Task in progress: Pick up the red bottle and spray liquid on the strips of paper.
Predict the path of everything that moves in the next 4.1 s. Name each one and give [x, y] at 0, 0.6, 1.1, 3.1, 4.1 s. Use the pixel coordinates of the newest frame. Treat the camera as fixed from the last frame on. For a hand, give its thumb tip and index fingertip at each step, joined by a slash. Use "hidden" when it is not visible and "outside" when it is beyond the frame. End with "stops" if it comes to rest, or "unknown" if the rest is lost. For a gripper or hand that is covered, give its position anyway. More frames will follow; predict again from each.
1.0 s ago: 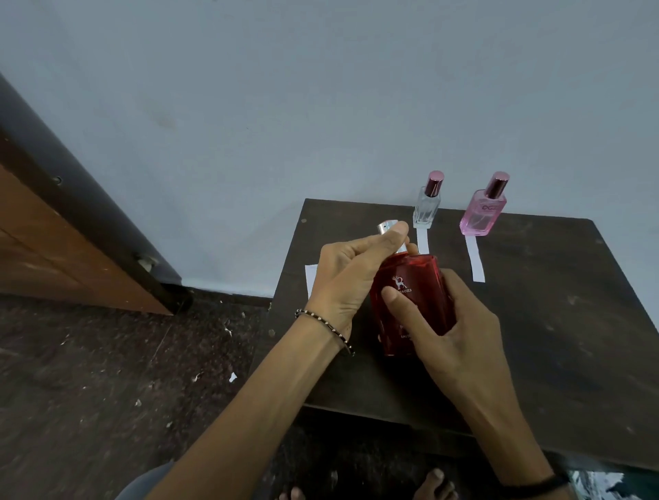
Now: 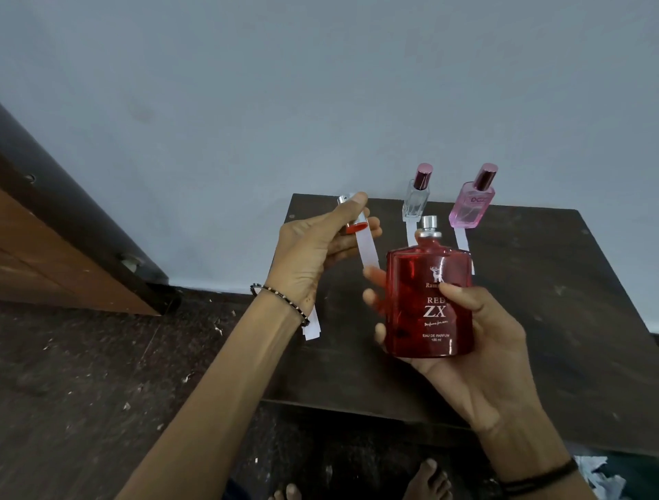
red perfume bottle: [429, 299] [448, 327] [410, 321] [462, 296] [394, 297]
silver bottle cap: [352, 212] [370, 220] [389, 234] [362, 220] [377, 226]
white paper strip: [367, 245] [382, 256] [396, 266] [381, 253] hidden
left hand: [360, 202]/[369, 217] [381, 211]/[385, 226] [404, 231]/[400, 245] [372, 209]/[373, 225] [385, 217]/[391, 238]
right hand: [439, 282]/[390, 260] [435, 306]/[401, 252] [369, 319]/[404, 251] [488, 254]/[426, 246] [385, 311]/[394, 279]

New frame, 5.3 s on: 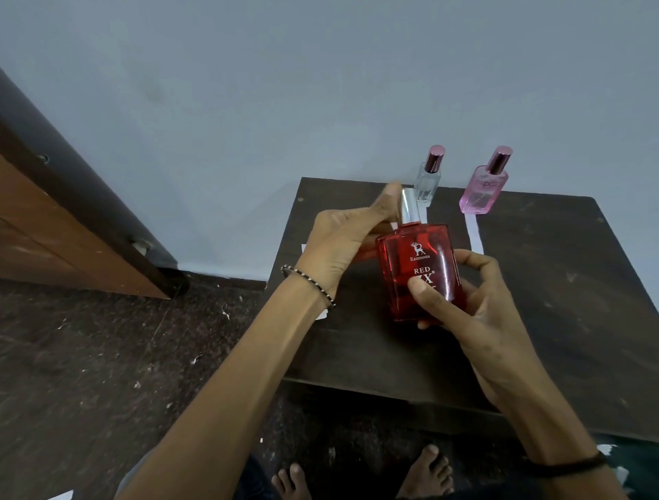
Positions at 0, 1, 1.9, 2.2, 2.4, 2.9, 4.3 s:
red perfume bottle: [421, 272] [656, 209] [572, 184] [567, 184] stops
silver bottle cap: [409, 205] outside [607, 135] [606, 137] [603, 139] stops
white paper strip: hidden [533, 251] [545, 237] stops
left hand: [396, 194]/[400, 224] [535, 229]/[529, 226] [542, 224]/[529, 219] [541, 224]/[530, 217] [541, 229]/[536, 216] [535, 252]/[530, 244] [308, 263]/[311, 251]
right hand: [418, 291]/[442, 249] [621, 219]/[649, 199] [557, 204]/[577, 174] [550, 207]/[572, 172] [558, 223]/[586, 181] [560, 277]/[590, 238] [348, 297]/[346, 282]

